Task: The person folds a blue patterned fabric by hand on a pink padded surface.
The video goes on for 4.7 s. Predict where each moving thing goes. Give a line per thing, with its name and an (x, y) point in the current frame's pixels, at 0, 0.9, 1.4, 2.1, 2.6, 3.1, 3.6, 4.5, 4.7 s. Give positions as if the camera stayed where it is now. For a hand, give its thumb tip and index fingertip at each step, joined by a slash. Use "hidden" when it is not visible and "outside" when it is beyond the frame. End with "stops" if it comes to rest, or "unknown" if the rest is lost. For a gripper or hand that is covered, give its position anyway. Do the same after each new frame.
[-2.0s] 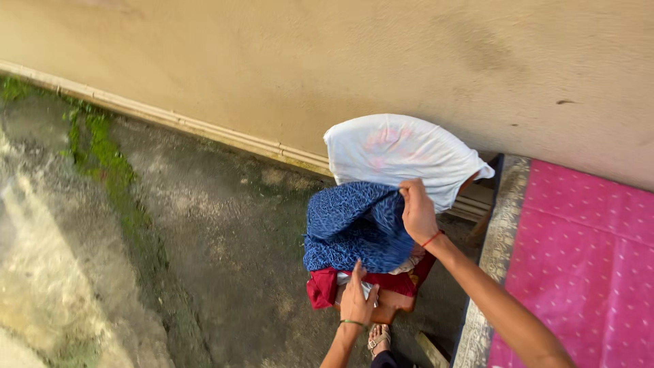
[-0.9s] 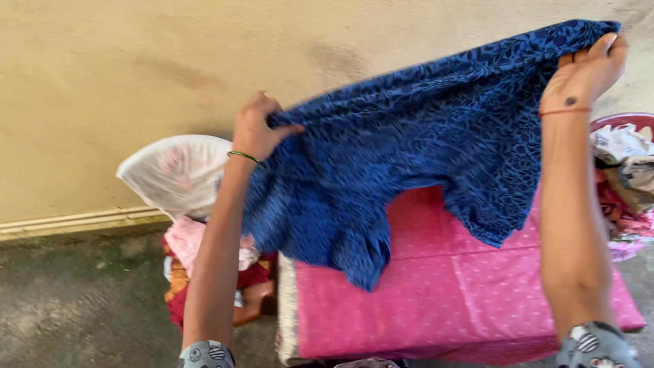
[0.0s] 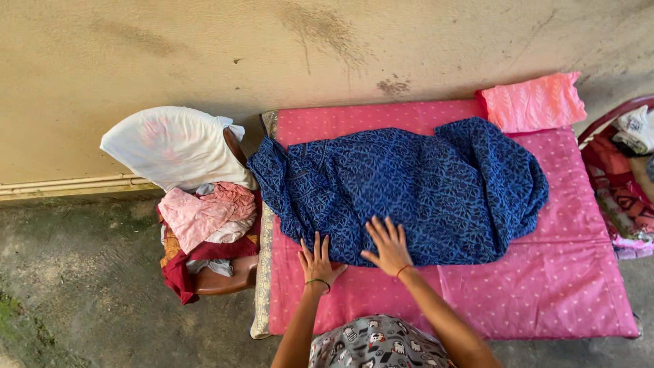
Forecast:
blue patterned fabric: (399, 194) (428, 192) (452, 195) (404, 183) (381, 183) (411, 174) (400, 205) (388, 204) (388, 204)
left hand: (346, 267)/(325, 233) (329, 191)/(324, 177) (391, 212)/(379, 149) (268, 151)/(274, 132) (111, 110)/(109, 91) (243, 56)/(226, 54) (350, 189)/(337, 176) (361, 258)/(352, 232) (361, 259)/(353, 233)
right hand: (361, 251)/(368, 221) (423, 176)/(414, 181) (407, 190)/(414, 176) (469, 199)/(477, 176) outside unknown

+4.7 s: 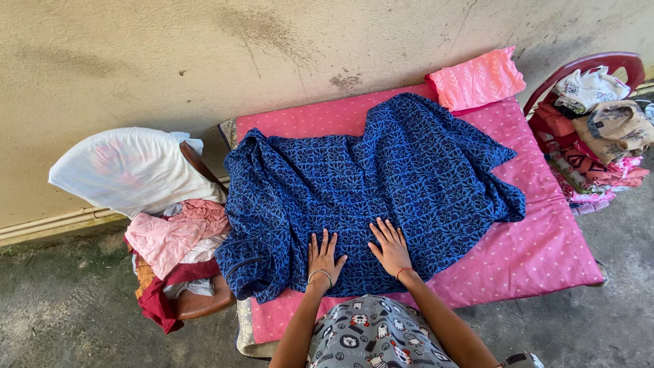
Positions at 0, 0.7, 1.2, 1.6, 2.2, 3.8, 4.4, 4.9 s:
blue patterned fabric: (363, 199) (363, 199) (363, 199) (363, 199) (373, 186) (364, 174) (363, 145) (375, 102)
left hand: (345, 257)/(334, 233) (344, 258)/(333, 233) (344, 258)/(332, 233) (340, 254)/(330, 235) (270, 257)/(275, 261) (245, 217)/(254, 193) (156, 158)/(167, 126) (125, 89)/(110, 66)
right hand: (370, 245)/(371, 224) (369, 245)/(371, 225) (369, 244)/(371, 224) (369, 245)/(371, 225) (337, 251)/(331, 246) (361, 198)/(358, 185) (607, 92)/(615, 87) (591, 15)/(588, 4)

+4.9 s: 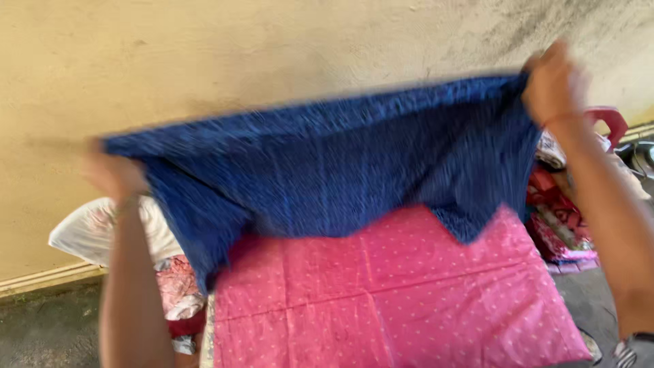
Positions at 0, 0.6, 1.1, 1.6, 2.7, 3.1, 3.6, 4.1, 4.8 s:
blue patterned fabric: (332, 164) (369, 203) (362, 236) (371, 235) (376, 199) (365, 201) (345, 207) (352, 209) (343, 208)
left hand: (97, 157)/(86, 138) (152, 292)/(158, 272) (170, 322)/(166, 311) (186, 328)/(202, 305) (256, 298)/(238, 299) (269, 287)/(268, 279) (193, 267)/(193, 254) (266, 300)/(211, 285) (156, 291)/(154, 288)
right hand: (536, 85)/(532, 75) (582, 258)/(563, 237) (541, 321)/(528, 307) (572, 337)/(564, 311) (312, 291)/(313, 277) (285, 261)/(285, 252) (231, 316)/(237, 306) (239, 257)/(242, 237) (264, 254)/(264, 245)

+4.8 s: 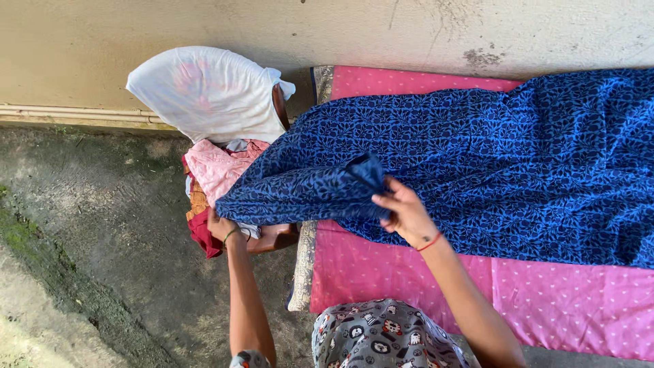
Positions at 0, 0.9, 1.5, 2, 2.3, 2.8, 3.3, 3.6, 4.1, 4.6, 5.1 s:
blue patterned fabric: (470, 169) (465, 166) (476, 181) (464, 166) (474, 169) (474, 169) (483, 172) (488, 170) (493, 174) (501, 209) (496, 200)
left hand: (222, 202)/(219, 198) (230, 223)/(258, 203) (293, 194)/(289, 177) (335, 196)/(325, 182) (345, 185)/(334, 166) (357, 204)/(339, 177) (393, 244)/(387, 211) (402, 253)/(404, 227) (371, 242)/(374, 235) (410, 271)/(406, 249) (484, 230)/(476, 205)
right hand: (378, 202)/(374, 190) (339, 201)/(346, 189) (348, 239)/(349, 227) (341, 230)/(342, 209) (384, 192)/(382, 196) (385, 192)/(396, 192) (401, 214)/(413, 198) (436, 235)/(450, 214) (536, 250)/(531, 230) (548, 286)/(561, 265) outside

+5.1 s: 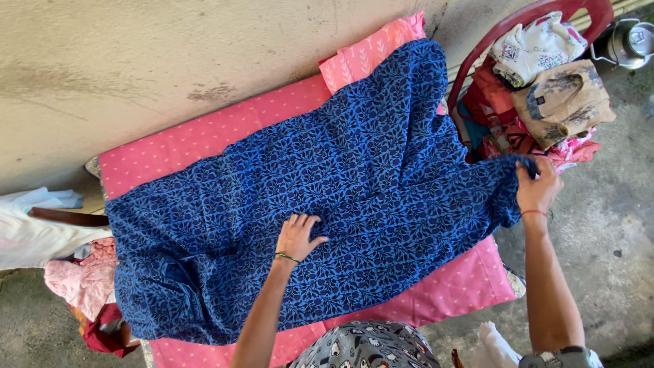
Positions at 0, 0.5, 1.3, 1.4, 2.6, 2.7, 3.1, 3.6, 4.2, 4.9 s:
blue patterned fabric: (322, 210) (320, 206) (321, 183) (321, 182) (308, 202) (313, 201) (313, 201) (299, 213) (223, 240) (176, 249)
left hand: (327, 239)/(316, 217) (288, 228)/(275, 209) (280, 150)/(258, 133) (289, 158)/(271, 145) (211, 249)/(199, 241) (273, 254)/(253, 239) (316, 264)/(296, 243) (215, 307)/(197, 309) (151, 289)/(166, 282) (138, 283)/(124, 290)
right hand: (519, 165)/(527, 158) (468, 136)/(481, 127) (448, 112)/(472, 92) (435, 137)/(450, 119) (461, 189)/(471, 178) (406, 228)/(408, 219) (387, 223)/(402, 196) (347, 226)/(349, 214) (197, 317)/(183, 299) (180, 240)/(183, 231)

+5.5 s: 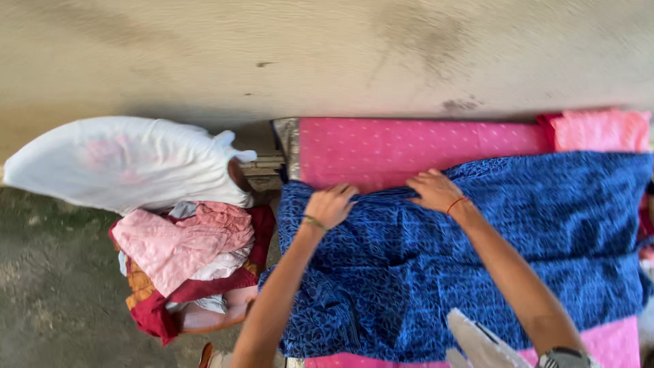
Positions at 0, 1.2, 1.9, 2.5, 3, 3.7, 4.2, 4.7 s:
blue patterned fabric: (460, 256) (539, 300) (538, 292) (527, 286) (585, 289) (538, 292) (517, 288) (549, 287)
left hand: (356, 203)/(354, 190) (494, 305)/(501, 280) (503, 334)/(504, 330) (516, 327)/(515, 275) (522, 308)/(508, 271) (483, 260)/(452, 239) (529, 343)/(538, 316) (525, 336)/(519, 329)
right hand: (413, 203)/(413, 185) (589, 246)/(618, 235) (626, 286)/(630, 289) (620, 210)/(625, 213) (562, 279)/(560, 263) (619, 227)/(635, 220) (637, 257)/(633, 264) (573, 293)/(574, 272)

